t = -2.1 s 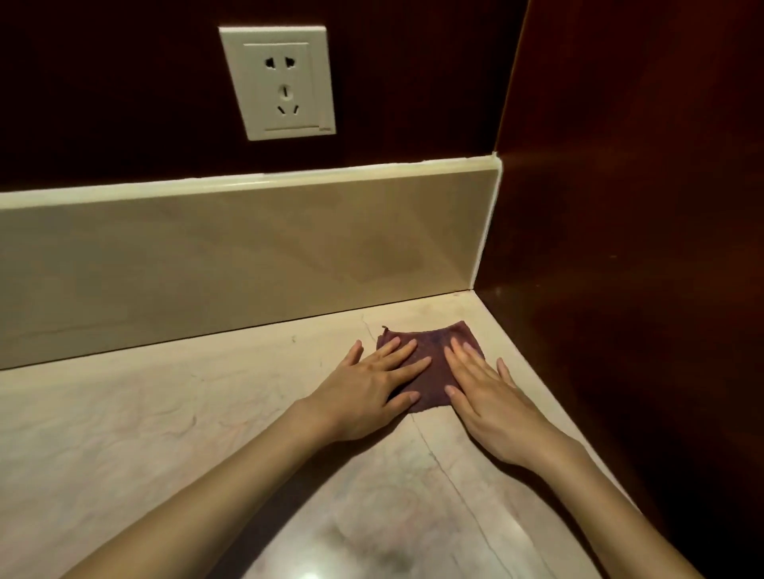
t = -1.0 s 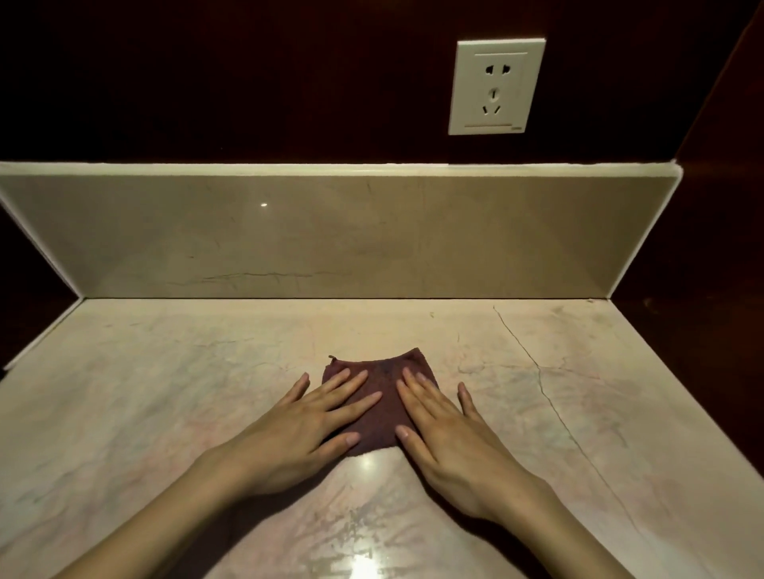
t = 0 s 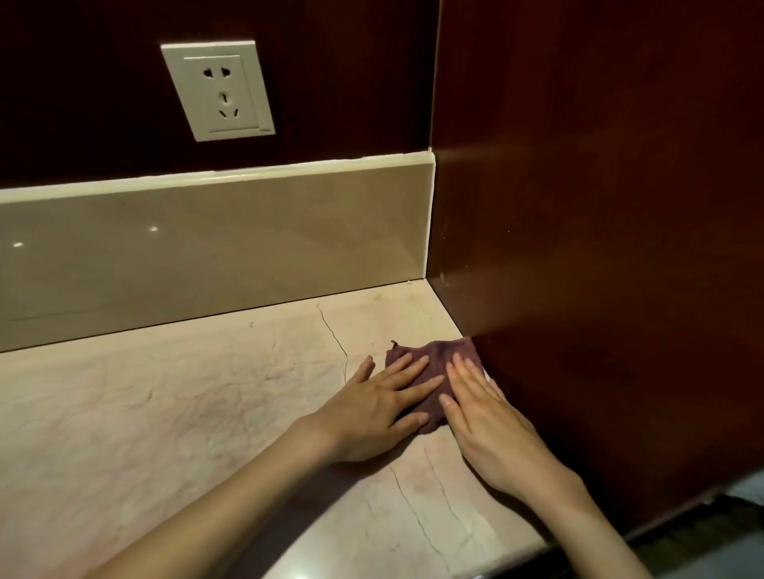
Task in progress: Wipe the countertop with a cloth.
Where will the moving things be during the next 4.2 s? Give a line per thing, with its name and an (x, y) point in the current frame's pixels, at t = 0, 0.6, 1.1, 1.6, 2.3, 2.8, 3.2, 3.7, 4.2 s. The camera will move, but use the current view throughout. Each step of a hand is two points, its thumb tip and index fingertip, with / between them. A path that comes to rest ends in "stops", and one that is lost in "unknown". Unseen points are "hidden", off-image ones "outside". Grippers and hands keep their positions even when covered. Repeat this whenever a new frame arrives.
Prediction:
purple cloth: (434, 384) (352, 418) (137, 506) (119, 532) (399, 476) (471, 461) (430, 484) outside outside
left hand: (427, 410)/(445, 369) (333, 450)/(353, 400) (102, 563)/(157, 483) outside/(142, 507) (382, 521)/(403, 456) (461, 500)/(475, 444) (406, 523)/(430, 464) outside/(199, 578) outside
right hand: (442, 390)/(446, 349) (364, 433)/(363, 379) (142, 546)/(161, 452) (131, 576)/(147, 471) (419, 489)/(412, 423) (486, 474)/(484, 415) (450, 503)/(445, 437) outside/(213, 540) outside

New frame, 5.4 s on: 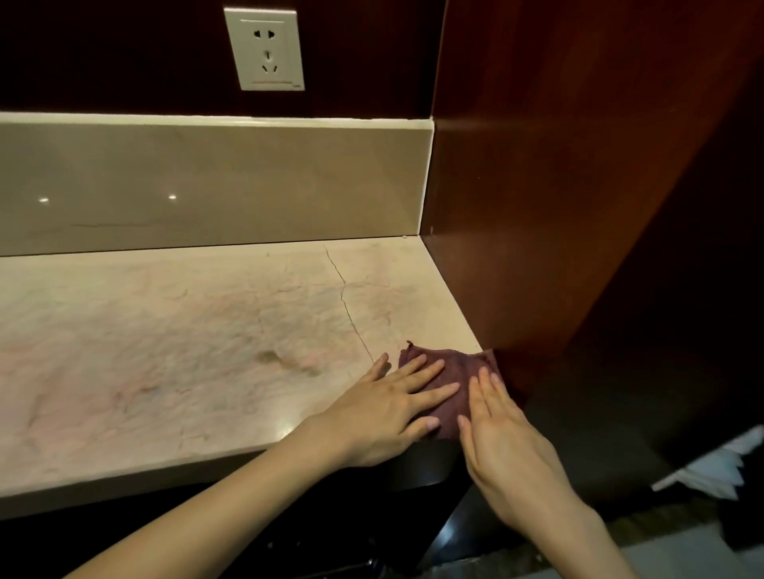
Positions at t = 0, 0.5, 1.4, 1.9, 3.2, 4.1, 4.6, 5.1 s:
purple cloth: (449, 393) (439, 371) (395, 282) (391, 250) (358, 306) (323, 403) (390, 387) (422, 349)
left hand: (441, 414)/(462, 376) (427, 389)/(446, 356) (383, 290)/(396, 266) (380, 259)/(388, 238) (344, 321)/(358, 290) (298, 430)/(338, 377) (372, 408)/(399, 365) (416, 367)/(439, 337)
right hand: (459, 403)/(474, 359) (450, 371)/(463, 337) (402, 287)/(416, 266) (395, 252)/(409, 236) (364, 308)/(369, 278) (336, 405)/(354, 358) (397, 390)/(426, 349) (414, 334)/(457, 320)

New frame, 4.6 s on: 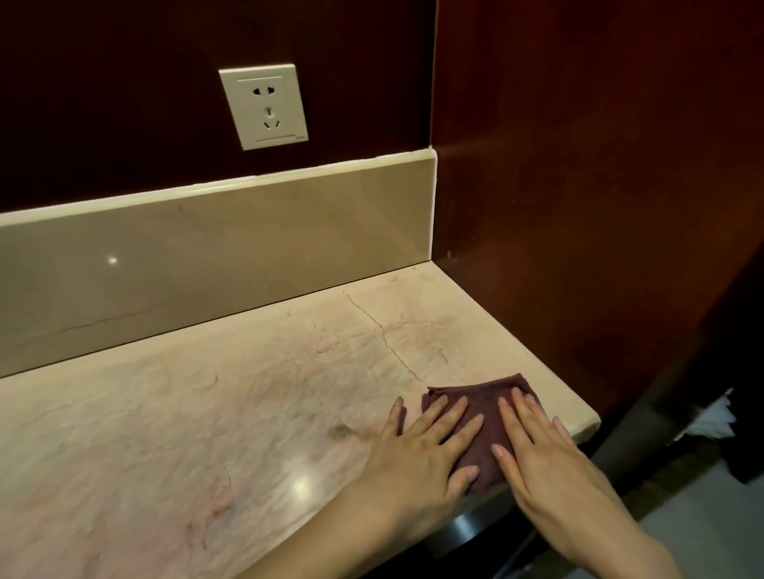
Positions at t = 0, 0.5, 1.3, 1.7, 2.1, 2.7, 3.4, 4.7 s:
purple cloth: (482, 431) (499, 383) (415, 287) (411, 283) (379, 293) (250, 331) (71, 382) outside
left hand: (476, 460)/(484, 405) (505, 405)/(505, 365) (412, 298)/(411, 274) (408, 294)/(405, 270) (372, 303)/(373, 278) (234, 345)/(246, 313) (45, 405)/(64, 363) outside
right hand: (491, 433)/(502, 381) (499, 371)/(516, 343) (418, 282)/(429, 262) (413, 278)/(416, 257) (380, 285)/(386, 264) (249, 324)/(264, 297) (73, 379)/(93, 345) outside

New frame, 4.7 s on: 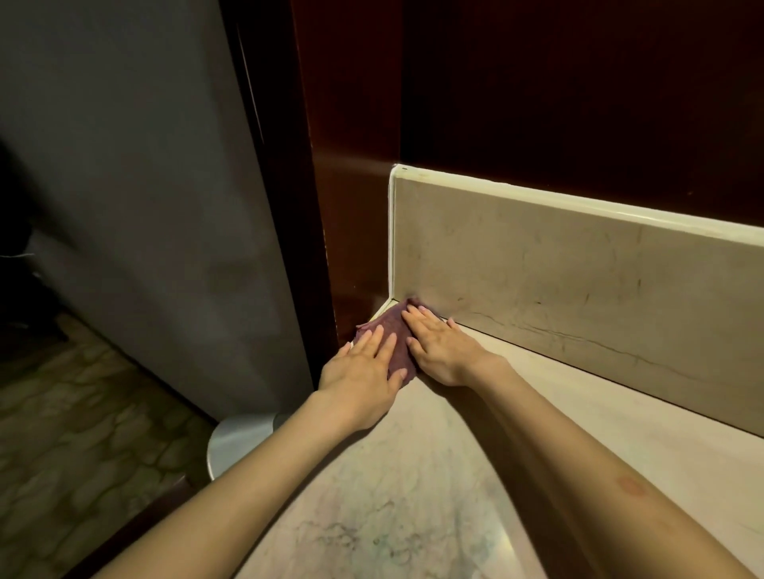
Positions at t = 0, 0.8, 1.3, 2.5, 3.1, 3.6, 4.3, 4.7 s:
purple cloth: (393, 340) (363, 367) (298, 446) outside outside hidden outside outside
left hand: (403, 362)/(393, 324) (374, 394)/(364, 349) (299, 491)/(298, 420) outside unknown
right hand: (407, 335)/(403, 308) (373, 359)/(361, 329) (309, 440)/(305, 391) outside unknown

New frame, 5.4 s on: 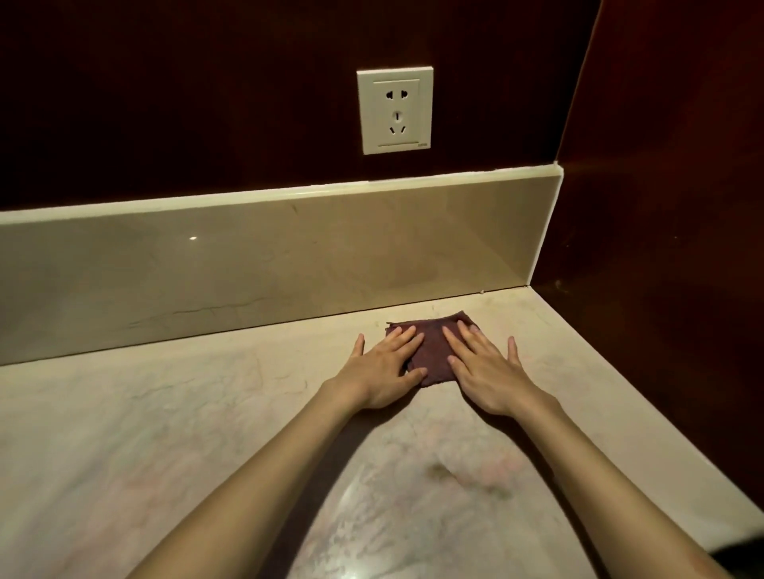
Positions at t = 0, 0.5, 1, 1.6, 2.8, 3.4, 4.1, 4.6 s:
purple cloth: (433, 350) (435, 495) (438, 568) (387, 427) (348, 380) outside (285, 517) (262, 390)
left hand: (424, 366)/(423, 329) (424, 531)/(419, 452) outside/(416, 510) (380, 450)/(376, 392) (338, 398)/(337, 352) outside/(318, 523) (261, 548)/(270, 470) (242, 406)/(254, 362)
right hand: (450, 352)/(445, 322) (459, 505)/(444, 443) outside/(443, 501) (403, 436)/(398, 388) (361, 387)/(367, 348) outside/(355, 517) (292, 538)/(304, 462) (264, 401)/(279, 360)

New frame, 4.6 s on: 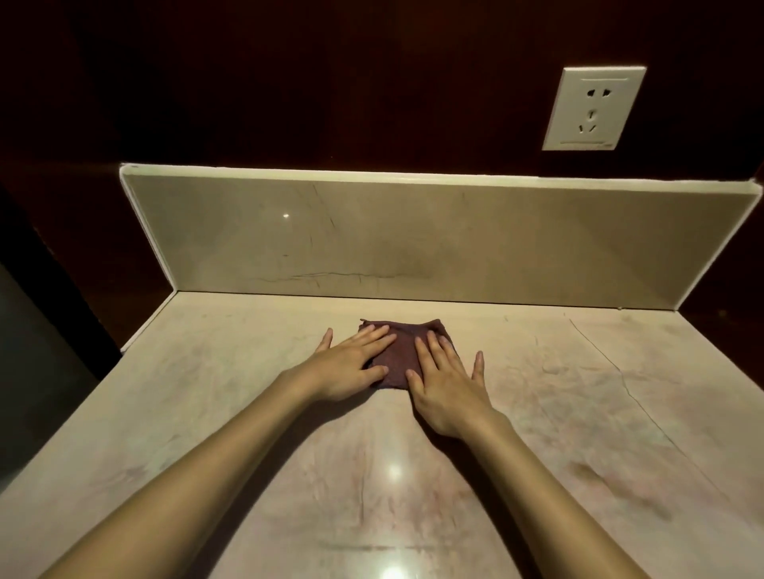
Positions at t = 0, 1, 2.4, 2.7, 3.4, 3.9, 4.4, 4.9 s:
purple cloth: (403, 355) (369, 376) (278, 397) (286, 341) (276, 328) (193, 446) (91, 574) (132, 456)
left hand: (387, 364)/(396, 329) (354, 389)/(364, 349) (256, 408)/(275, 364) (267, 347)/(282, 315) (259, 336)/(272, 306) (166, 463)/(192, 405) outside/(108, 505) (109, 467)/(136, 411)
right hand: (408, 364)/(419, 331) (375, 389)/(390, 350) (275, 411)/(303, 368) (283, 351)/(306, 320) (277, 337)/(296, 311) (192, 469)/(218, 412) outside/(136, 508) (130, 479)/(160, 419)

